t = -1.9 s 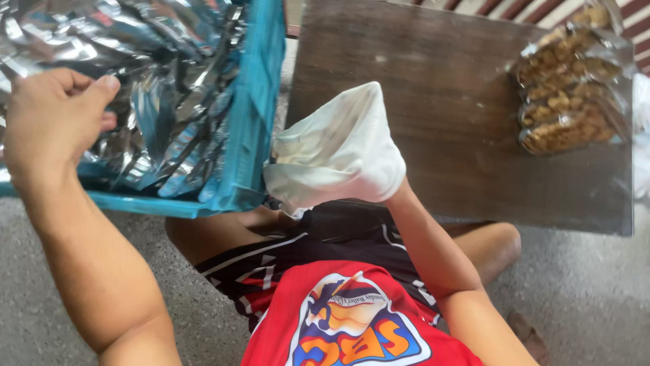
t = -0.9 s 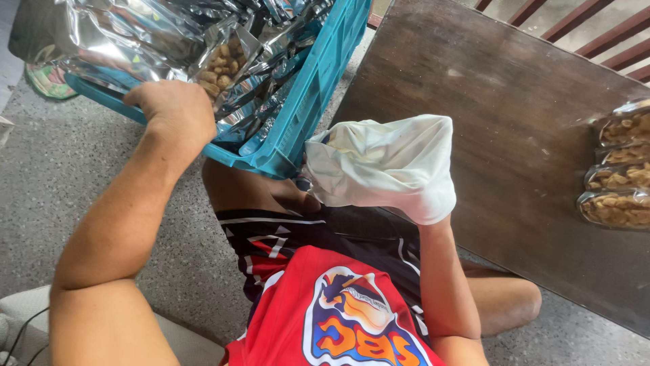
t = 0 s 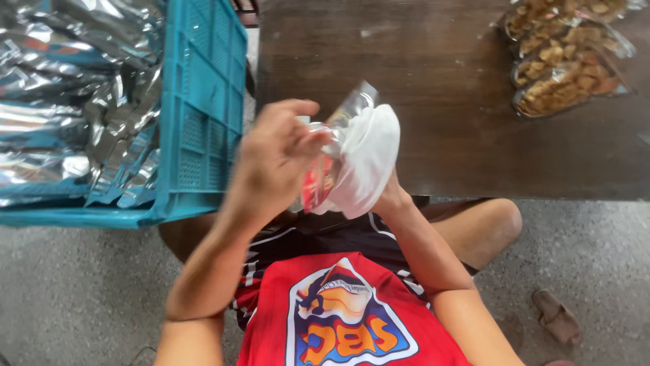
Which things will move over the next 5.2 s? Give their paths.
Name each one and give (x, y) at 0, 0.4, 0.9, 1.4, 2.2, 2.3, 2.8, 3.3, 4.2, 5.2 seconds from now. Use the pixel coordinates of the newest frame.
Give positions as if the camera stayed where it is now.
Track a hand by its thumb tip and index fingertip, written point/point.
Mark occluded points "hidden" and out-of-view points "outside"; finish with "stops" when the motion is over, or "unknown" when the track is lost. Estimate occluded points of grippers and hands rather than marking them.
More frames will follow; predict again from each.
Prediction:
white cloth: (364, 163) (364, 156) (354, 152) (350, 141) (375, 108) (368, 112) (365, 112) (370, 120) (366, 119) (360, 122)
foil snack pouch with clear front: (333, 142) (346, 153) (341, 145) (344, 136) (340, 127) (332, 133) (341, 144) (350, 142) (338, 156) (316, 140)
left hand: (322, 139)/(308, 132) (348, 160)/(357, 144) (341, 162)/(350, 149) (338, 153)/(344, 125) (343, 141)/(345, 144) (334, 154)/(346, 143) (346, 164)/(351, 166) (331, 137)/(323, 106) (349, 162)/(334, 136) (344, 150)/(346, 140)
right hand: (334, 173)/(343, 142) (343, 167)/(348, 144) (337, 172)/(342, 139) (329, 163)/(328, 128) (340, 162)/(343, 120) (336, 167)/(341, 128) (335, 172)/(345, 140) (355, 187)/(351, 145) (364, 154)/(377, 125) (356, 159)/(370, 126)

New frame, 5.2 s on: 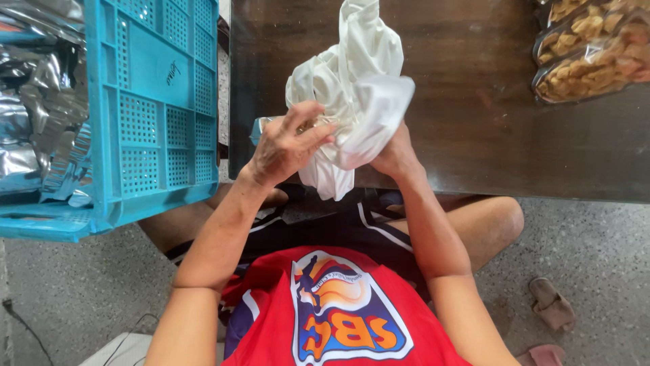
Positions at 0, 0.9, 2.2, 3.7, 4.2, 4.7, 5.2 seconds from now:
white cloth: (350, 102) (350, 98) (348, 93) (361, 125) (396, 97) (398, 95) (365, 99)
foil snack pouch with clear front: (300, 127) (321, 125) (315, 129) (483, 43) (509, 87) (476, 78) (529, 72)
left hand: (331, 136)/(333, 126) (331, 122)/(311, 104) (343, 129)/(339, 131) (491, 8)/(486, 8) (485, 131)/(474, 132) (444, 107)/(433, 115) (521, 67)/(509, 81)
right hand: (347, 144)/(362, 106) (363, 141)/(355, 136) (347, 132)/(349, 118) (390, 123)/(388, 109) (427, 100)/(477, 74) (407, 110)/(448, 85) (391, 124)/(396, 115)

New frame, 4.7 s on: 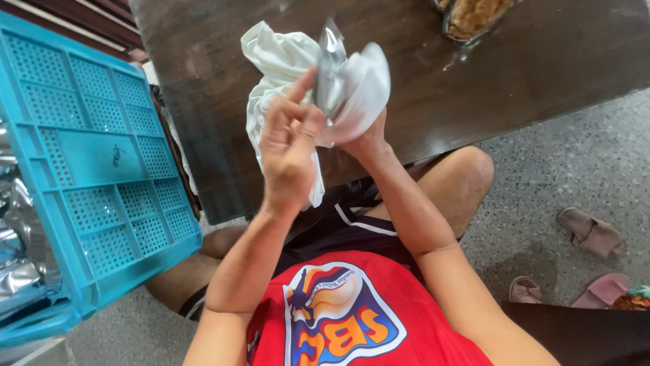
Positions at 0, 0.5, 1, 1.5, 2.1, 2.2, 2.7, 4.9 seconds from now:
white cloth: (305, 102) (293, 111) (341, 116) (387, 108) (398, 109) (397, 111) (395, 112) (159, 182)
foil snack pouch with clear front: (331, 71) (409, 30) (471, 11) (532, 14) (509, 7) (507, 8) outside outside
left hand: (317, 109)/(310, 121) (399, 28)/(397, 46) (488, 50)/(474, 65) (465, 14)/outside (461, 5)/outside (463, 3)/outside outside unknown
right hand: (323, 110)/(345, 74) (325, 124)/(331, 112) (447, 80)/(461, 77) (490, 71)/(507, 78) (477, 42)/(520, 27) (479, 40)/(515, 31) (482, 30)/(526, 25) (172, 212)/(145, 147)

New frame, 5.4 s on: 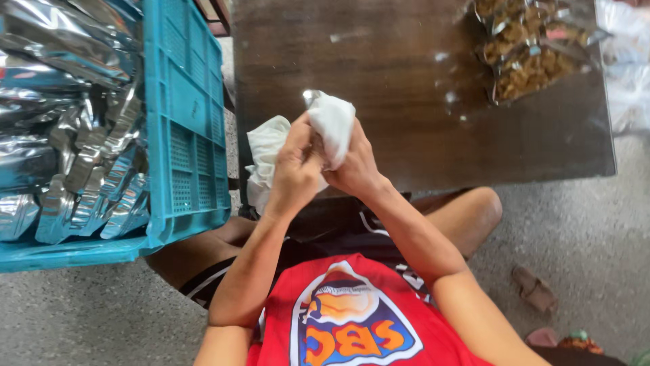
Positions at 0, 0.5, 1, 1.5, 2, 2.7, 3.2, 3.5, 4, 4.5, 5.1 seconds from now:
white cloth: (310, 137) (332, 141) (334, 179) (332, 184) (338, 178) (319, 158) (314, 170) (345, 174) (337, 163) (324, 162) (319, 172)
foil snack pouch with clear front: (315, 117) (335, 148) (309, 136) (278, 131) (283, 134) (321, 155) (316, 133) (316, 144) (330, 146) (314, 138) (311, 146)
left hand: (323, 144)/(325, 136) (330, 150)/(333, 152) (313, 146)/(305, 98) (249, 120)/(282, 113) (304, 134)/(275, 122) (344, 171)/(319, 141) (336, 151)/(321, 127) (361, 145)/(339, 125) (325, 139)/(326, 132) (320, 134)/(318, 127) (314, 135)/(309, 125)
right hand: (321, 152)/(324, 126) (325, 154)/(333, 123) (342, 178)/(336, 144) (337, 165)/(336, 143) (352, 160)/(355, 138) (342, 150)/(339, 139) (347, 155)/(339, 145) (418, 150)/(401, 141) (354, 152)/(361, 126) (343, 150)/(339, 138) (345, 157)/(337, 149)

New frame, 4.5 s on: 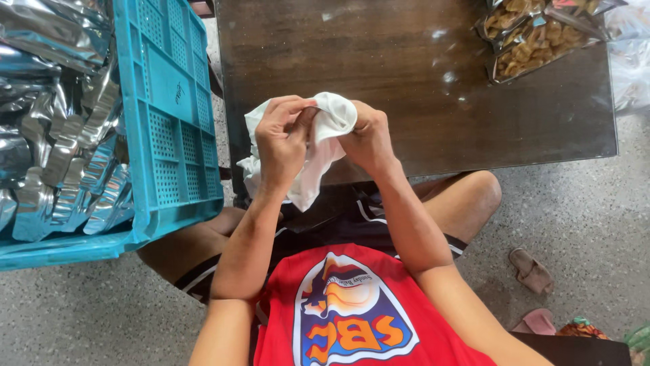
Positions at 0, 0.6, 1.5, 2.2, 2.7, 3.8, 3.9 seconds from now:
white cloth: (317, 142) (312, 153) (321, 163) (355, 138) (357, 129) (340, 126) (305, 113)
foil snack pouch with clear front: (305, 117) (304, 126) (309, 134) (433, 38) (502, 58) (525, 79) (525, 79)
left hand: (311, 113)/(309, 106) (304, 114)/(299, 104) (319, 120)/(317, 112) (435, 31)/(425, 40) (529, 70)/(521, 86) (335, 118)/(334, 106) (280, 82)/(271, 64)
right hand: (336, 130)/(332, 116) (339, 137)/(330, 129) (343, 146)/(338, 131) (419, 111)/(401, 104) (464, 122)/(452, 106) (357, 113)/(339, 89) (324, 95)/(300, 74)

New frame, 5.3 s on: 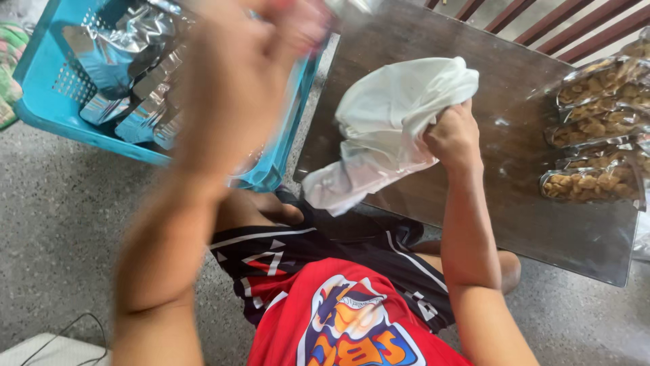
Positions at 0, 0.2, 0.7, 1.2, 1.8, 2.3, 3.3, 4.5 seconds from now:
white cloth: (391, 122) (434, 131) (402, 148) (401, 146) (399, 145) (391, 150) (394, 168) (409, 157)
foil snack pouch with clear front: (325, 18) (421, 109) (395, 144) (397, 142) (381, 162) (383, 171) (390, 148) (384, 145)
left hand: (341, 53)/(319, 56) (419, 110)/(417, 96) (404, 131)/(399, 139) (400, 133)/(395, 141) (387, 139)/(389, 138) (392, 142)/(394, 143) (371, 142)/(372, 141) (379, 127)/(385, 122)
right hand: (417, 121)/(429, 97) (415, 142)/(437, 113) (385, 150)/(407, 125) (379, 155)/(407, 121) (375, 161)/(397, 130) (373, 167)/(395, 135) (384, 154)/(400, 127) (405, 149)/(412, 132)

